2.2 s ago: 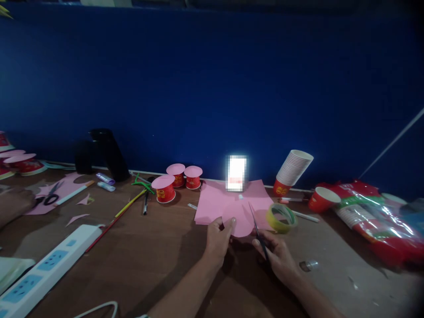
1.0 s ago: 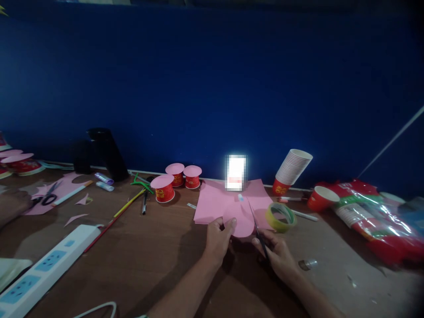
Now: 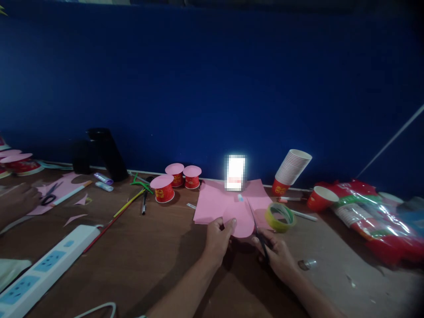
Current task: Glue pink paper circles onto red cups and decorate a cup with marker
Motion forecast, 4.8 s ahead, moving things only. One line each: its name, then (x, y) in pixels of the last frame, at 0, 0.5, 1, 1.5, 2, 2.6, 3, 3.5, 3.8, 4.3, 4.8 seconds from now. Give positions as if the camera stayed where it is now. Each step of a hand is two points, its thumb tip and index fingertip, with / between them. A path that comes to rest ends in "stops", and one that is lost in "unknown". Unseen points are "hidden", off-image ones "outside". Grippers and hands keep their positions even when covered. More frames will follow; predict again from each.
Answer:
left hand: (236, 218)/(234, 228) (238, 219)/(237, 227) (243, 224)/(240, 228) (240, 220)/(235, 227) (240, 221)/(234, 227) (239, 222)/(233, 225) (239, 221)/(233, 222) (243, 223)/(238, 225) stops

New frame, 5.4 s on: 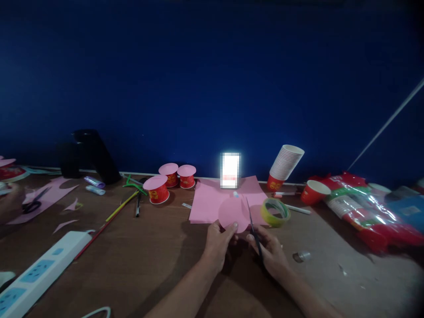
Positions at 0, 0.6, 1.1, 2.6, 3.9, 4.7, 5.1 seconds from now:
left hand: (240, 221)/(236, 222) (239, 222)/(236, 223) (237, 220)/(233, 223) (237, 219)/(233, 224) (234, 218)/(230, 226) (232, 218)/(228, 226) (231, 216)/(227, 224)

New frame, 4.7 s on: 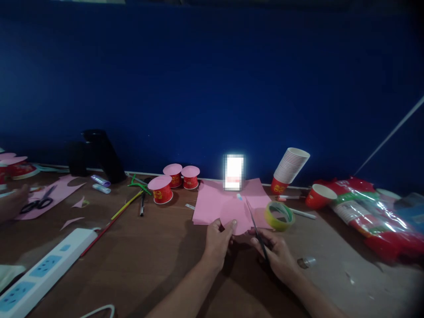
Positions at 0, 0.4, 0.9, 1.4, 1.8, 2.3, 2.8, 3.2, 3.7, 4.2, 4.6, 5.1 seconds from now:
left hand: (236, 220)/(231, 228) (235, 218)/(231, 226) (233, 215)/(227, 226) (230, 214)/(225, 223) (229, 214)/(226, 221) (236, 217)/(230, 224) stops

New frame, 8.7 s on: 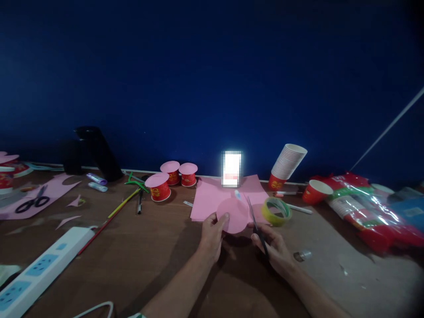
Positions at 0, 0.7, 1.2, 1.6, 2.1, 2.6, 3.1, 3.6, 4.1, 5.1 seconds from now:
right hand: (252, 235)/(246, 225) (250, 235)/(245, 227) (250, 235)/(245, 228) (250, 235)/(245, 228) (249, 236)/(245, 228) (249, 235)/(244, 228) (248, 236)/(244, 229) (248, 236)/(244, 229) (249, 233)/(244, 227) (255, 247)/(255, 229)

